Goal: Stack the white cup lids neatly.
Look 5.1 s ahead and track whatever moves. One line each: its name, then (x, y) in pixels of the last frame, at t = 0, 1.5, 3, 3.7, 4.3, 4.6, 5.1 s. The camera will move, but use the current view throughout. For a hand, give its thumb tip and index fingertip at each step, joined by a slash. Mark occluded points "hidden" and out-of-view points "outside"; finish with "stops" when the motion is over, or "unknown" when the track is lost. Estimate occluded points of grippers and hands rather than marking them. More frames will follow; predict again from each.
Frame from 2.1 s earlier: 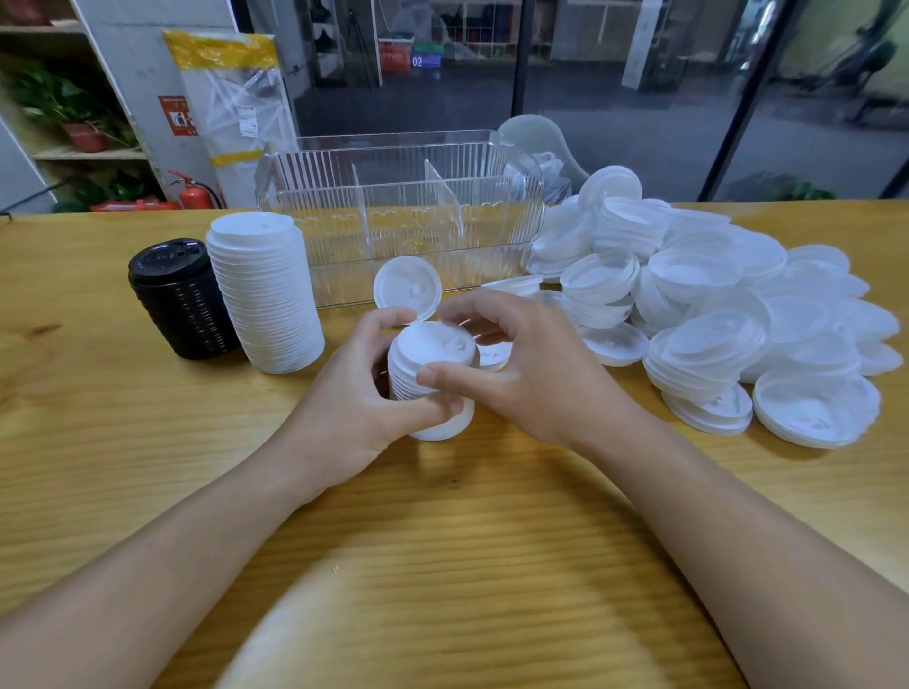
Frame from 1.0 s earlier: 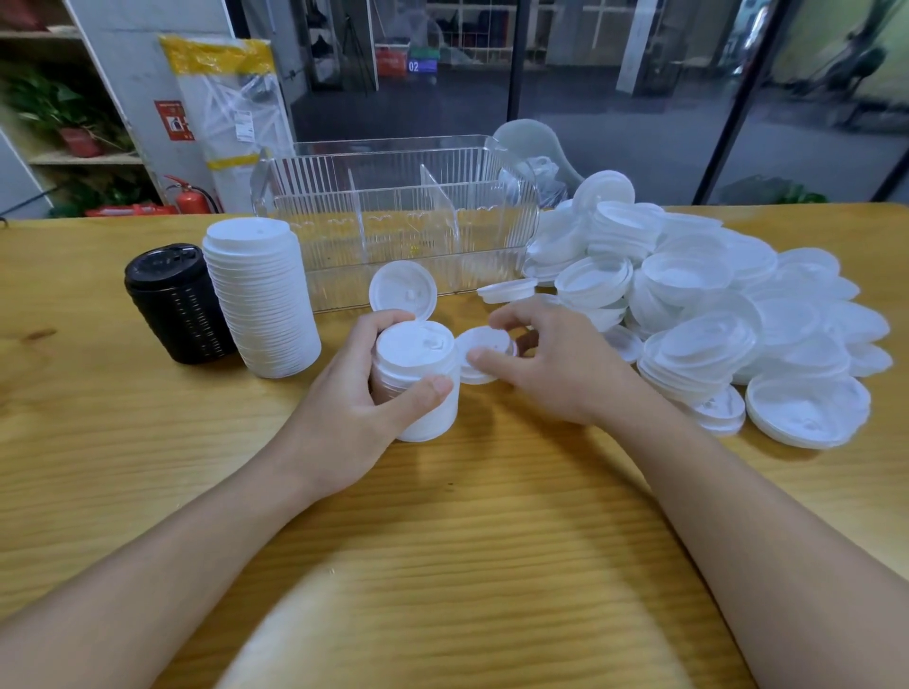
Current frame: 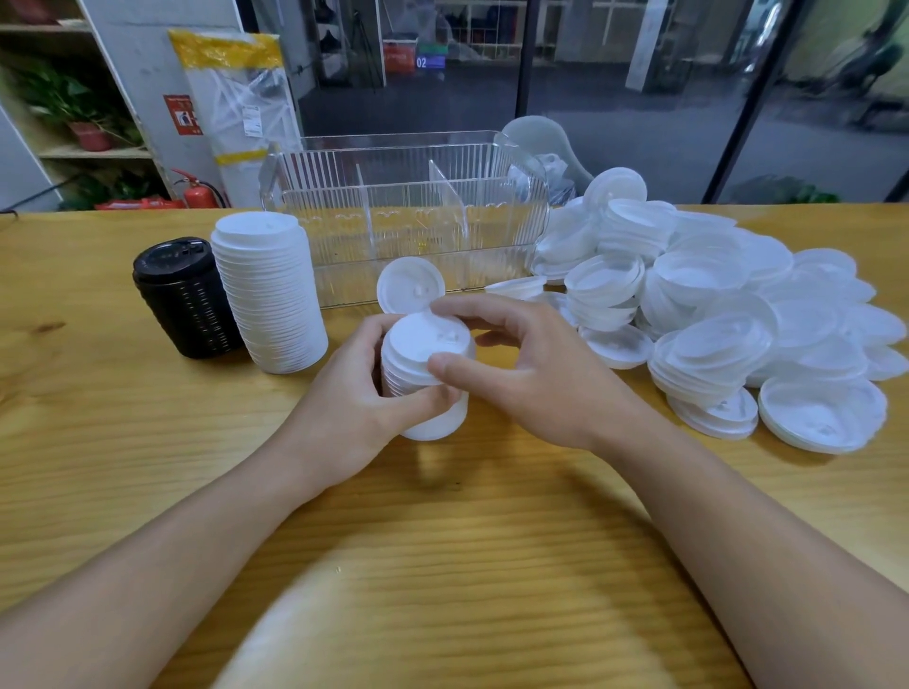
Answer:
short stack of white lids: (428, 381) (376, 354) (407, 371) (409, 372) (439, 390) (441, 390) (433, 383)
white cup lid: (411, 286) (411, 286) (496, 320) (504, 355) (441, 344) (441, 349) hidden
left hand: (458, 391)/(427, 327) (406, 363)/(381, 302) (435, 384)/(416, 319) (445, 388)/(414, 307) (467, 400)/(453, 338) (466, 413)/(450, 344) (458, 417)/(432, 318)
right hand: (439, 366)/(440, 312) (470, 337)/(441, 302) (519, 325)/(532, 295) (492, 379)/(510, 307) (462, 371)/(461, 307) (466, 375)/(457, 310) (513, 384)/(515, 340)

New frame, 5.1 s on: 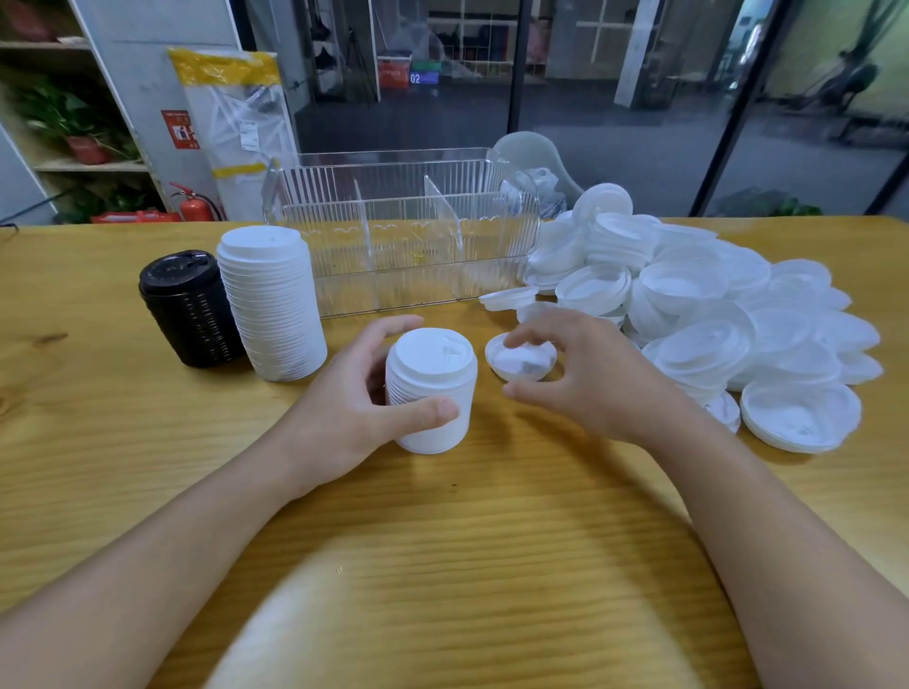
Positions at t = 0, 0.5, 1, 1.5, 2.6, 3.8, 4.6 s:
short stack of white lids: (430, 389) (430, 388) (415, 378) (417, 380) (430, 389) (421, 377) (417, 377)
white cup lid: (520, 357) (483, 353) (488, 368) (493, 328) (428, 348) hidden hidden
white cup lid: (533, 311) (533, 311) (533, 311) (533, 311) (533, 311) (493, 335) (482, 372)
left hand: (455, 421)/(429, 327) (452, 374)/(436, 322) (420, 349)/(414, 313) (442, 392)/(418, 320) (457, 404)/(438, 338) (448, 395)/(424, 323) (447, 393)/(416, 317)
right hand: (507, 390)/(508, 347) (501, 344)/(501, 346) (518, 339)/(510, 344) (494, 343)/(503, 325) (452, 369)/(443, 325) (504, 348)/(506, 356) (468, 385)/(497, 326)

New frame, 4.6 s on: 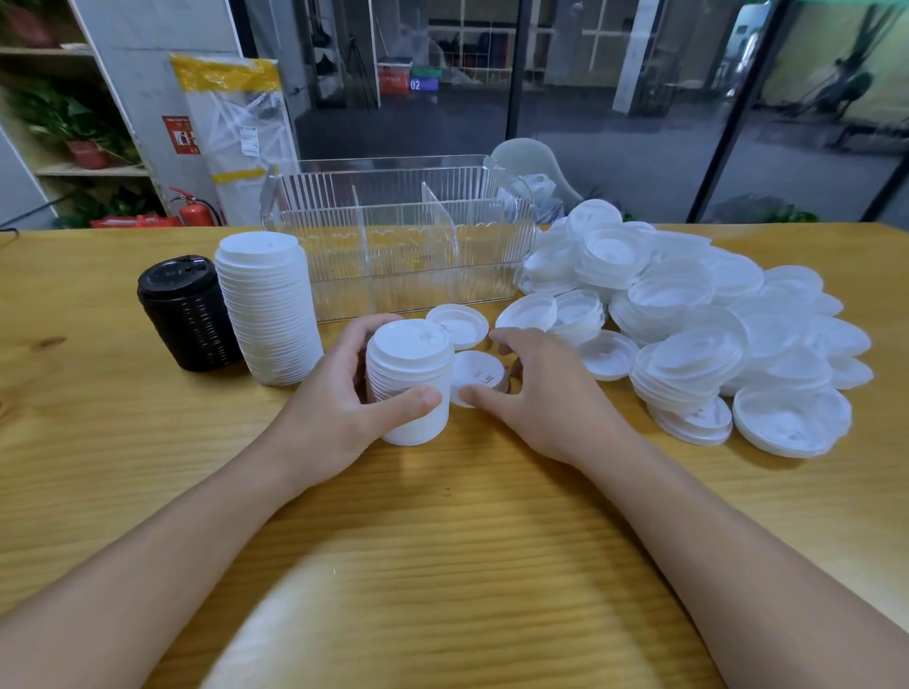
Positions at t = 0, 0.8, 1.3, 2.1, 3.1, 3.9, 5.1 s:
short stack of white lids: (411, 381) (427, 396) (429, 395) (395, 374) (395, 376) (427, 391) (421, 387)
white cup lid: (457, 325) (457, 325) (457, 325) (462, 350) (465, 392) (419, 344) hidden
white cup lid: (476, 376) (429, 348) hidden hidden hidden hidden hidden
white cup lid: (527, 315) (527, 315) (527, 315) (527, 315) (527, 315) (527, 315) (505, 320)
left hand: (440, 397)/(410, 322) (449, 403)/(436, 343) (456, 408)/(421, 318) (415, 360)/(400, 318) (414, 361)/(399, 317) (452, 394)/(433, 335) (448, 396)/(422, 332)
right hand: (462, 389)/(492, 330) (453, 375)/(449, 313) (484, 326)/(476, 305) (448, 399)/(477, 375) (481, 398)/(502, 361) (439, 366)/(448, 309) (508, 356)/(511, 317)

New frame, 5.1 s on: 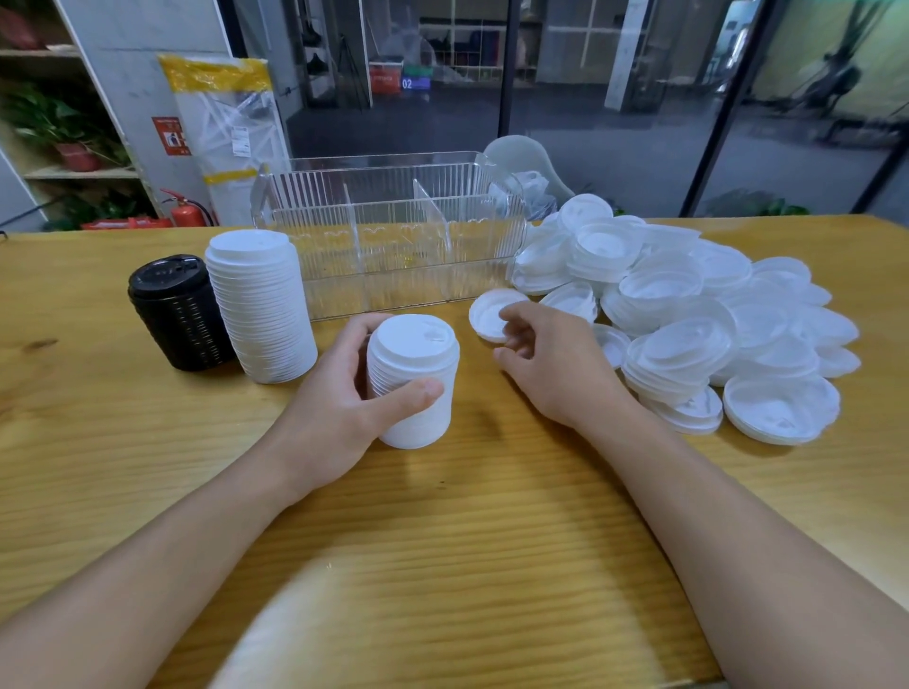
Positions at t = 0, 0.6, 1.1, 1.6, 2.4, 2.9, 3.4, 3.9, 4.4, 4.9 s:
short stack of white lids: (413, 381) (411, 379) (398, 370) (395, 371) (416, 380) (416, 382) (396, 370) stops
white cup lid: (497, 314) (474, 347) (490, 345) (490, 347) (420, 327) (415, 336) hidden hidden hidden hidden
white cup lid: hidden hidden (458, 360) (458, 360) (458, 360) (458, 360) (481, 359) (473, 352) (491, 377) (486, 344)
left hand: (441, 389)/(414, 326) (435, 388)/(411, 328) (441, 371)/(387, 289) (415, 348)/(395, 309) (445, 386)/(419, 325) (443, 390)/(422, 331) (423, 382)/(387, 295) (424, 380)/(397, 307) (426, 380)/(399, 308) (422, 376)/(381, 290)
right hand: (501, 350)/(504, 311) (481, 363)/(491, 363) (516, 327)/(503, 309) (466, 380)/(499, 313) (431, 356)/(433, 303) (434, 359)/(422, 305) (544, 373)/(490, 354) (484, 357)/(486, 364) (504, 319)/(496, 334) (469, 365)/(495, 327)

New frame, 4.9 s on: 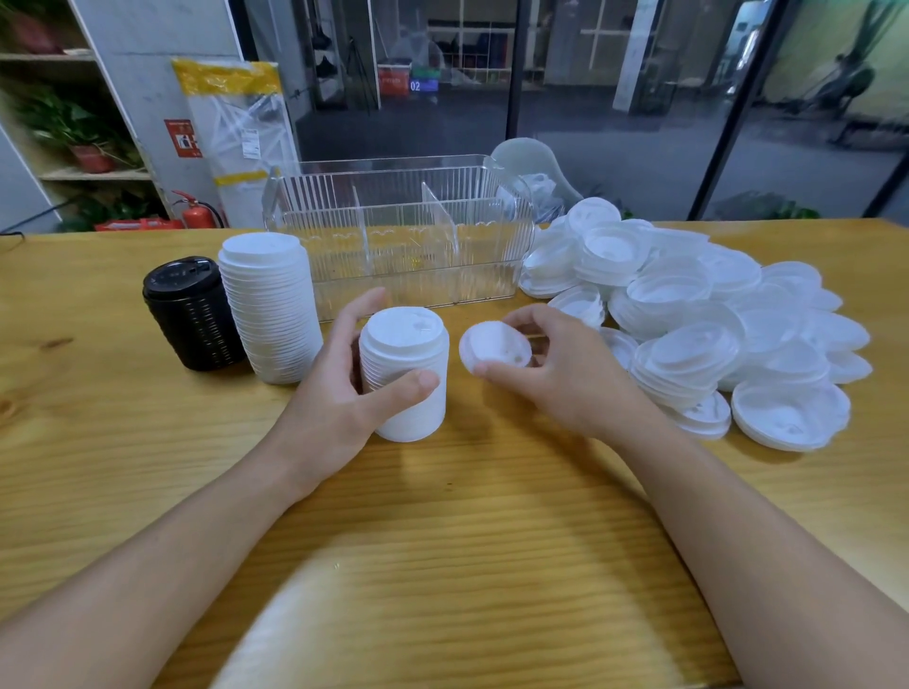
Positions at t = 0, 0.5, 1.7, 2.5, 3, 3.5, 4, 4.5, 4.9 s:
short stack of white lids: (405, 372) (439, 381) (418, 371) (414, 370) (414, 371) (415, 372) (414, 370) (414, 372) (429, 380)
white cup lid: (494, 348) (438, 323) hidden hidden hidden hidden hidden hidden hidden
white cup lid: (577, 305) (577, 305) (508, 329) (486, 354) (480, 347) (495, 323) (499, 377) (504, 376) (537, 397)
left hand: (430, 379)/(390, 293) (456, 383)/(444, 333) (433, 363)/(414, 316) (436, 362)/(411, 318) (429, 365)/(411, 315) (429, 365)/(411, 317) (432, 363)/(411, 316) (431, 367)/(412, 317) (443, 376)/(428, 323)
right hand: (477, 367)/(502, 330) (444, 336)/(445, 298) (508, 369)/(514, 330) (490, 382)/(484, 353) (488, 368)/(492, 373) (517, 310)/(517, 305) (479, 356)/(482, 326) (492, 401)/(505, 327) (504, 321)/(519, 267)

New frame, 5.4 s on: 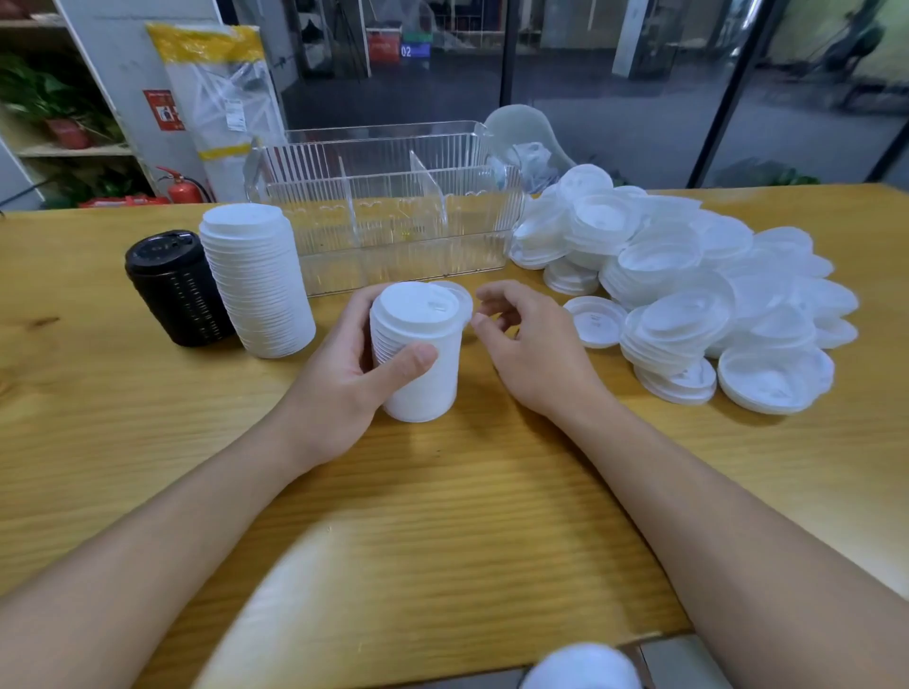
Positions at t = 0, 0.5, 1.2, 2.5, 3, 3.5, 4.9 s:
short stack of white lids: (416, 351) (411, 354) (410, 352) (409, 351) (409, 350) (413, 351) (362, 328)
white cup lid: (456, 300) (446, 289) (459, 305) (513, 378) (500, 364) (462, 283) hidden
left hand: (430, 345)/(414, 294) (431, 345)/(406, 295) (425, 344)/(406, 290) (422, 342)/(408, 293) (421, 342)/(407, 292) (431, 342)/(418, 295) (378, 311)/(362, 269)
right hand: (479, 316)/(478, 295) (462, 335)/(441, 311) (461, 335)/(470, 330) (515, 415)/(484, 309) (488, 393)/(493, 322) (477, 297)/(474, 272) (451, 340)/(434, 306)

